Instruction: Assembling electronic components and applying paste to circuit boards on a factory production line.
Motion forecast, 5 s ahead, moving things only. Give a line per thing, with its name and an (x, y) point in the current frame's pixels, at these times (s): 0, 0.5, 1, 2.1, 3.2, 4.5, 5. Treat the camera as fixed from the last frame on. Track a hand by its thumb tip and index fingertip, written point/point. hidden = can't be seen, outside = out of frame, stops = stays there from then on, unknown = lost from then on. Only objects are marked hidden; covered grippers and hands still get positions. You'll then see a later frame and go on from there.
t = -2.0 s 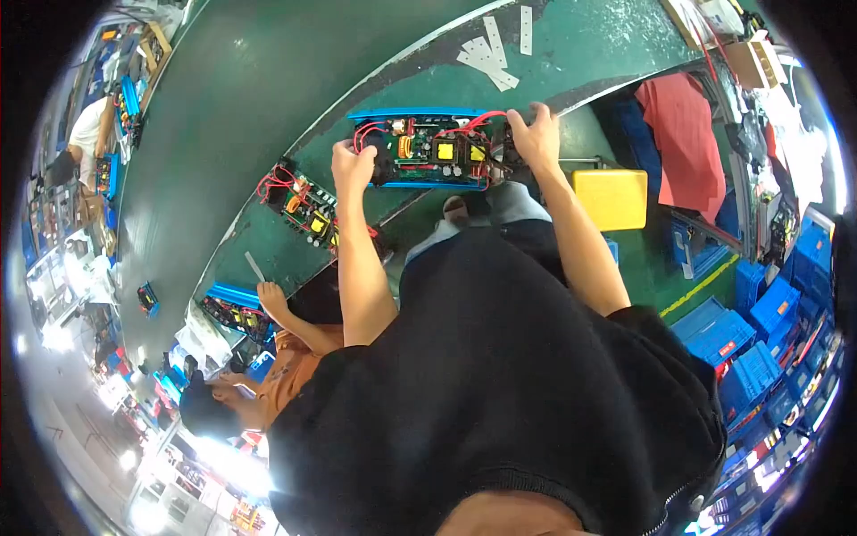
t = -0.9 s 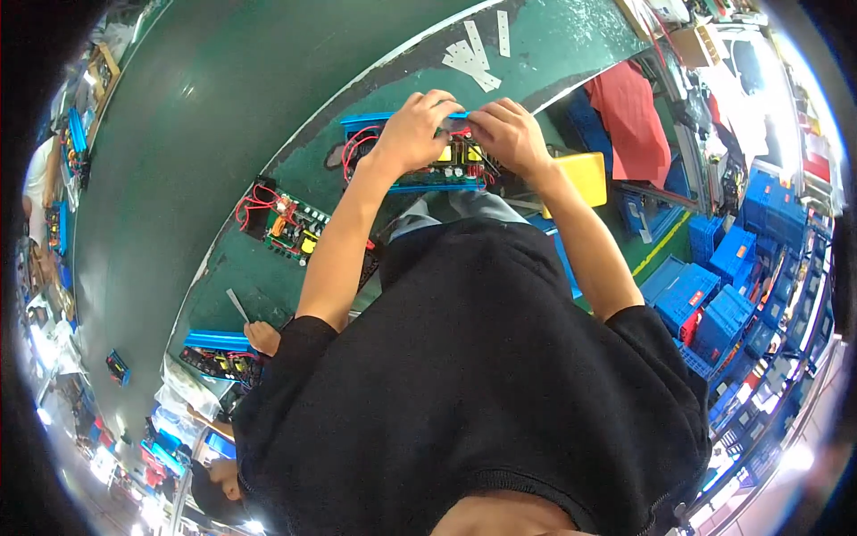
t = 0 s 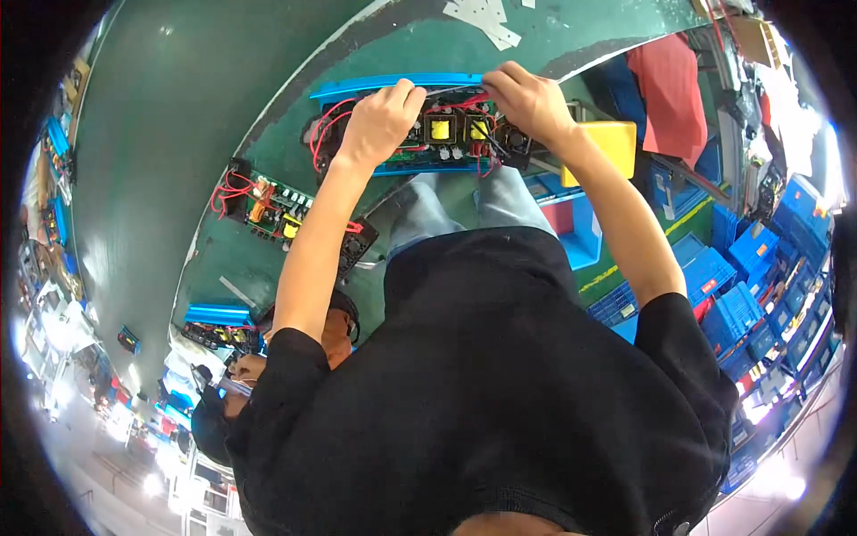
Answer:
blue inverter housing with circuit board: (415, 127) (417, 128) (418, 128) (429, 127) (437, 125) stops
left hand: (407, 107)/(415, 94) (408, 106)/(417, 93) (413, 109)/(422, 94) (430, 116)/(439, 97) (434, 115)/(442, 99) (485, 111)/(487, 103) (438, 111)/(448, 96)
right hand: (492, 91)/(490, 82) (503, 93)/(503, 85) (507, 109)/(509, 105) (526, 131)/(513, 116) (535, 115)/(519, 118) (525, 131)/(527, 124) (528, 125)/(526, 122)

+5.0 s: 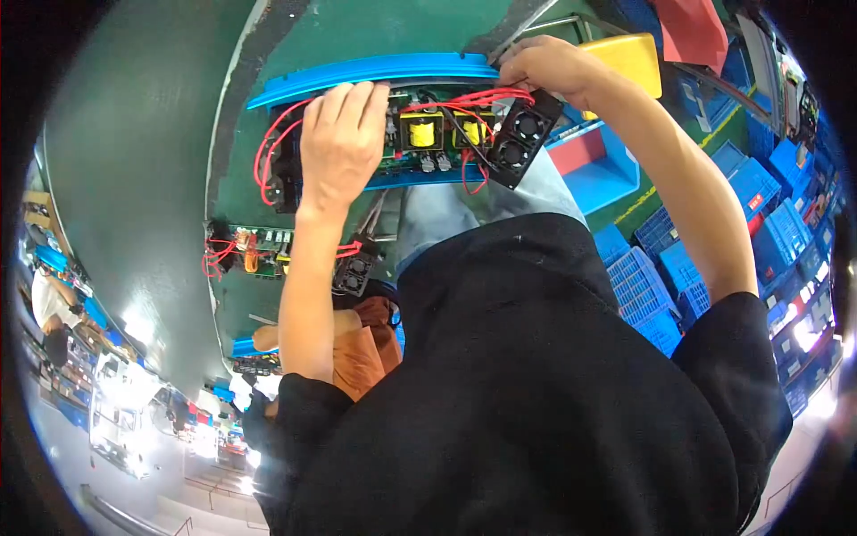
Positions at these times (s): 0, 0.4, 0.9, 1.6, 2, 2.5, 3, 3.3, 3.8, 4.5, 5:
left hand: (379, 110)/(385, 87) (386, 113)/(389, 86) (392, 113)/(398, 87) (388, 109)/(389, 85) (386, 110)/(385, 83) (383, 112)/(385, 85) (386, 112)/(389, 85) (383, 112)/(383, 85) (380, 113)/(381, 85) (378, 110)/(378, 85) (341, 125)/(335, 109)
right hand: (505, 80)/(502, 76) (504, 76)/(499, 74) (508, 77)/(505, 78) (507, 73)/(502, 75) (506, 73)/(505, 77) (505, 71)/(499, 71) (501, 69)/(502, 76) (500, 68)/(502, 75) (500, 66)/(502, 75) (497, 66)/(497, 70) (532, 65)/(537, 46)

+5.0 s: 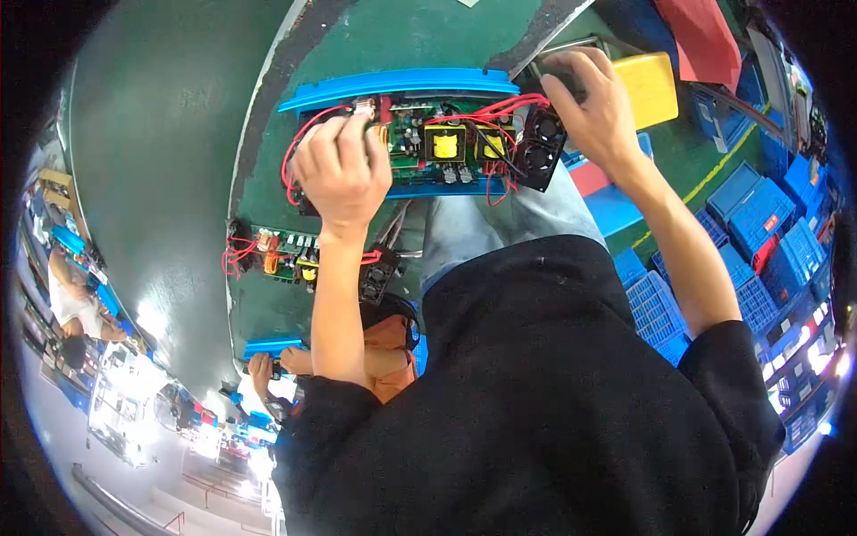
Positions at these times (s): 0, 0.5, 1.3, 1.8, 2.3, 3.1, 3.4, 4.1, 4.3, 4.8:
blue inverter housing with circuit board: (412, 135) (415, 136) (413, 130) (407, 128) (396, 140) (364, 163) (380, 147) (191, 81) (134, 83) (73, 117)
left hand: (369, 131)/(364, 115) (354, 173)/(360, 171) (387, 153)/(383, 145) (384, 149)/(388, 147) (380, 167)/(374, 177) (407, 146)/(410, 134) (381, 170)/(392, 168) (200, 94)/(218, 90) (138, 94)/(149, 83) (162, 70)/(165, 55)
right hand: (552, 81)/(557, 62) (540, 127)/(531, 121) (526, 135)/(509, 117) (520, 126)/(505, 119) (530, 124)/(565, 90) (537, 76)/(503, 91) (501, 75)/(477, 106) (669, 126)/(668, 136) (678, 198)/(683, 204) (680, 138)/(683, 146)

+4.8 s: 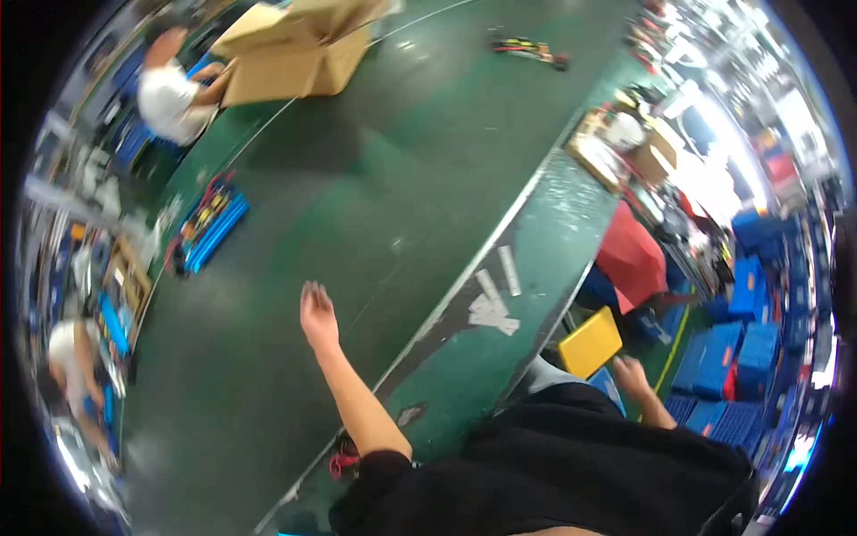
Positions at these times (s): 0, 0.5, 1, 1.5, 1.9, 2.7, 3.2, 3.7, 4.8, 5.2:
green circuit board with fans and red wires: (528, 50) (528, 50) (529, 58) (563, 65) (586, 177) (530, 223) stops
left hand: (315, 288)/(315, 276) (401, 415)/(389, 407) (463, 227)/(458, 228) (585, 199)/(587, 200) (540, 231)/(551, 214) (572, 269)/(563, 266) (578, 260)/(559, 237) (594, 257)/(564, 242) (590, 259)/(555, 241) (595, 261)/(556, 243)
right hand: (620, 364)/(624, 367) (569, 81)/(569, 87) (563, 64)/(566, 64) (569, 45)/(571, 42) (630, 132)/(625, 129) (556, 178)/(543, 160) (571, 240)/(567, 238) (567, 242)/(566, 242) (560, 231)/(558, 234) (558, 223)/(555, 227)

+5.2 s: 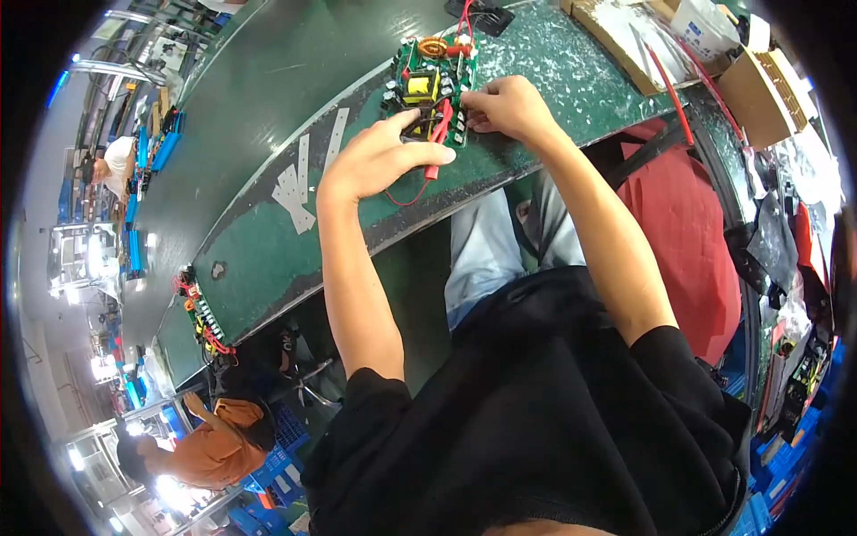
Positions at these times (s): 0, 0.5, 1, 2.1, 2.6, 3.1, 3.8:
green circuit board with fans and red wires: (428, 91) (429, 88) (437, 84) (441, 93) (429, 95) (426, 105) (444, 99)
red-handled paste brush: (668, 91) (668, 91) (668, 91) hidden hidden hidden (632, 86)
left hand: (456, 154)/(427, 118) (456, 156)/(426, 116) (460, 152)/(430, 109) (495, 112)/(463, 90) (483, 98)/(460, 115) (480, 116)/(447, 110) (452, 140)/(417, 114)
right hand: (467, 97)/(475, 108) (472, 79)/(482, 86) (484, 58)/(491, 69) (685, 32)/(689, 30) unknown

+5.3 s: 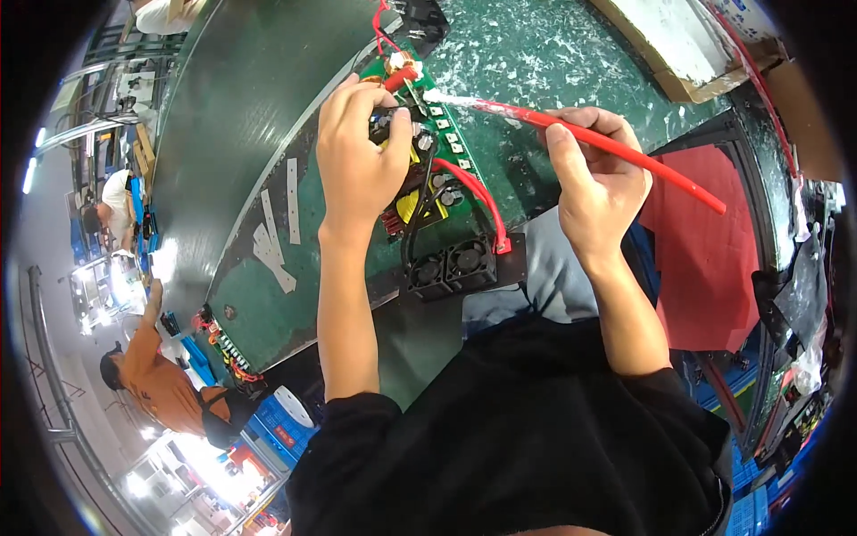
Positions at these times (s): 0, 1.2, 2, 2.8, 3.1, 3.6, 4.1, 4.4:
red-handled paste brush: (578, 134) (590, 124) (591, 133) (597, 135) (596, 136) (602, 145) (603, 146) (613, 148)
left hand: (405, 112)/(392, 104) (468, 153)/(388, 104) (448, 159)/(387, 96) (460, 161)/(389, 99) (461, 160)/(389, 100) (459, 158)/(386, 98) (471, 168)/(387, 99) (468, 170)/(387, 99)
right hand: (556, 127)/(569, 117) (578, 115)/(582, 109) (576, 129)/(583, 119) (588, 132)/(596, 122) (588, 128)/(596, 119) (597, 138)/(605, 130) (603, 137)/(609, 130) (630, 150)/(624, 138)

